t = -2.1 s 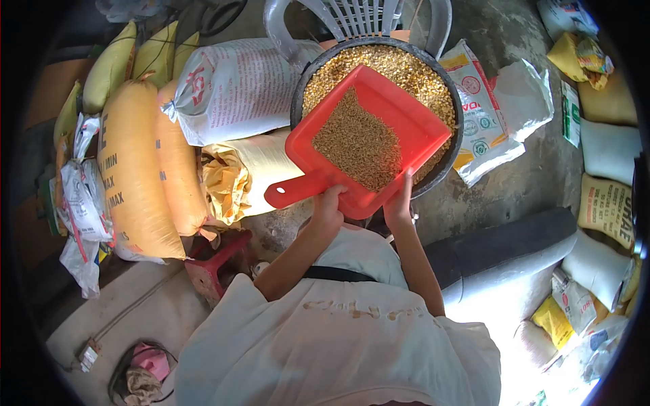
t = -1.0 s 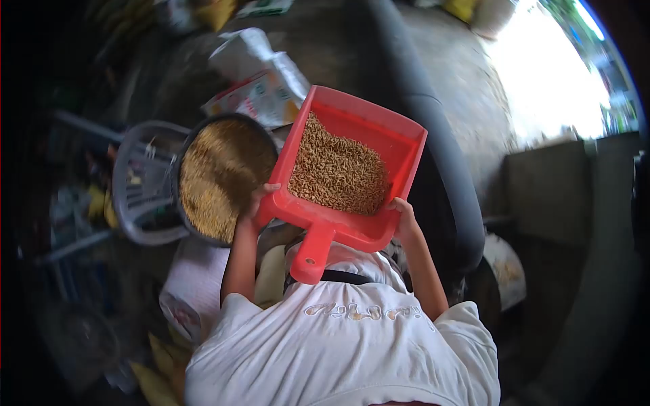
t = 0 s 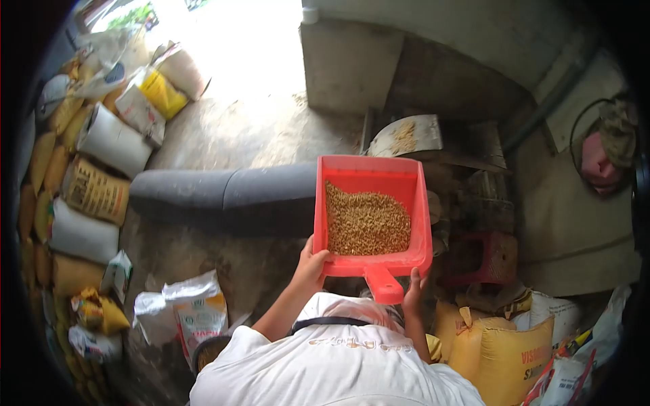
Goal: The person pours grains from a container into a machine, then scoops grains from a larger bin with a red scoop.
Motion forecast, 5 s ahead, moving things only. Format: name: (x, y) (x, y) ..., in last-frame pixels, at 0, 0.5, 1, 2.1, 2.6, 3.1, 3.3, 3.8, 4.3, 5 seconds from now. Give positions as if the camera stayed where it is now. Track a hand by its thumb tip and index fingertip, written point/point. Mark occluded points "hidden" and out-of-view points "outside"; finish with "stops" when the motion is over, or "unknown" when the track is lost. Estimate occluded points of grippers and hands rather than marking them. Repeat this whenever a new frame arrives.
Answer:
red plastic scoop: (373, 217) (367, 221) (352, 221) (338, 185) (342, 182) (344, 184) (340, 186) (351, 186) stops
left hand: (333, 257)/(330, 233) (314, 253)/(319, 229) (290, 251)/(301, 220) (319, 210)/(332, 190) (325, 212)/(335, 196) (324, 214)/(335, 200) (323, 216)/(335, 200) (328, 222)/(341, 203) (327, 221)/(341, 202) (329, 224)/(346, 206)
right hand: (419, 267)/(424, 253) (396, 284)/(411, 273) (292, 308)/(365, 309) (329, 203)/(342, 201) (337, 195)/(352, 187) (341, 201)/(360, 183) (336, 202)/(352, 190) (336, 210)/(350, 205) (325, 207)/(342, 201) (323, 204)/(337, 198)

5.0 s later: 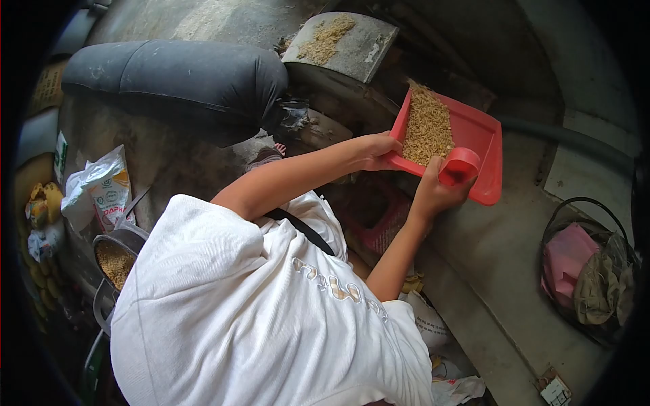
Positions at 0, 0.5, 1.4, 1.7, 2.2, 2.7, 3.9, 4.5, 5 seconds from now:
red plastic scoop: (448, 142) (448, 144) (449, 148) stops
right hand: (438, 156)/(457, 162) (438, 157)/(457, 165) (441, 159)/(459, 168) (441, 159)/(457, 169) (443, 161)/(458, 171) (442, 167)/(465, 168) (442, 166)/(457, 176) (443, 165)/(458, 175) (454, 166)/(479, 170)

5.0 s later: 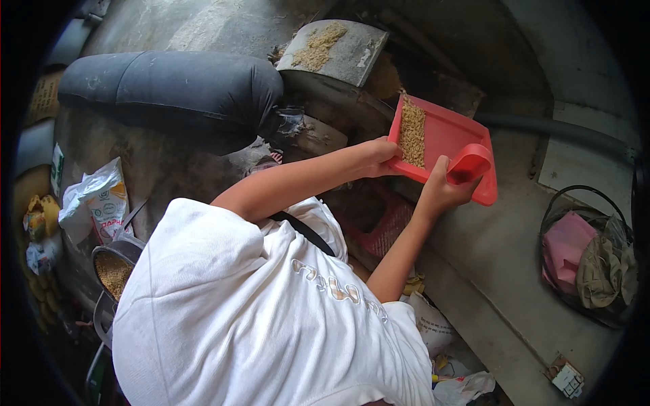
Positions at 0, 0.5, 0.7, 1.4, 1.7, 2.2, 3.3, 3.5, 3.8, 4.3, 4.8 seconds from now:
left hand: (405, 157)/(412, 142) (404, 153)/(414, 143) (405, 154)/(414, 146) (404, 159)/(413, 151) (404, 160)/(413, 153) stops

